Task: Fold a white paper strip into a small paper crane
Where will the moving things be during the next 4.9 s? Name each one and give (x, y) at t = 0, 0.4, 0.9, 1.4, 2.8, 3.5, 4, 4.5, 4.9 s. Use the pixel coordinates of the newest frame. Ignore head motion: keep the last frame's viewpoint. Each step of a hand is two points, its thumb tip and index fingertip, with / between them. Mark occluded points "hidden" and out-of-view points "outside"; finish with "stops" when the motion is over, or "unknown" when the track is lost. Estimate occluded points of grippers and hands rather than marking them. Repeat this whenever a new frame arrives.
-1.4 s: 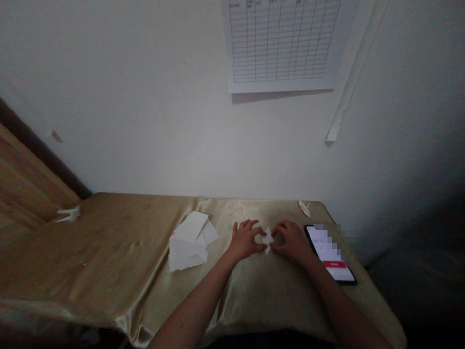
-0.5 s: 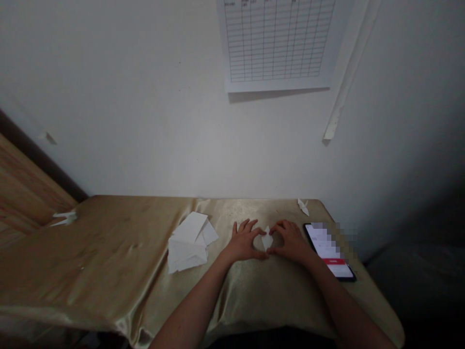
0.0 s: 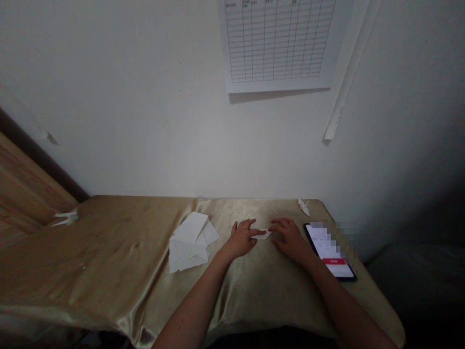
left hand: (254, 242)/(265, 234) (256, 240)/(260, 232) (258, 237)/(260, 234) (260, 238)/(259, 235) stops
right hand: (276, 239)/(268, 231) (270, 239)/(266, 236) (268, 238)/(266, 237) (268, 237)/(266, 238) stops

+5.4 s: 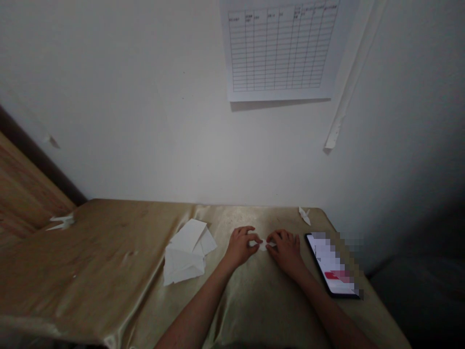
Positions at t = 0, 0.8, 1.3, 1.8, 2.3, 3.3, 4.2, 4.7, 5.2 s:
small folded white paper: (263, 245) (263, 245) (264, 243) (264, 245) (267, 236) (266, 242) stops
left hand: (257, 247)/(262, 243) (259, 248)/(262, 243) (262, 248)/(262, 242) (257, 248)/(262, 242) (258, 245)/(261, 233) (262, 250)/(266, 239) (265, 247)/(264, 242) stops

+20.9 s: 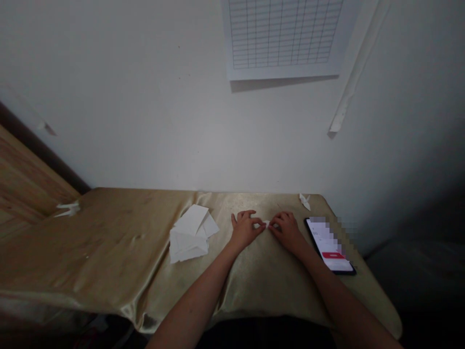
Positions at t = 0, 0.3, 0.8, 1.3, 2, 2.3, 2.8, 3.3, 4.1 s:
right hand: (270, 226)/(269, 226) (270, 225)/(271, 226) (270, 225)/(271, 226) (270, 225)/(271, 226) (273, 226)/(270, 224) (277, 227)/(270, 224) (270, 226)/(270, 224) (277, 227)/(273, 221) (279, 221)/(273, 214)

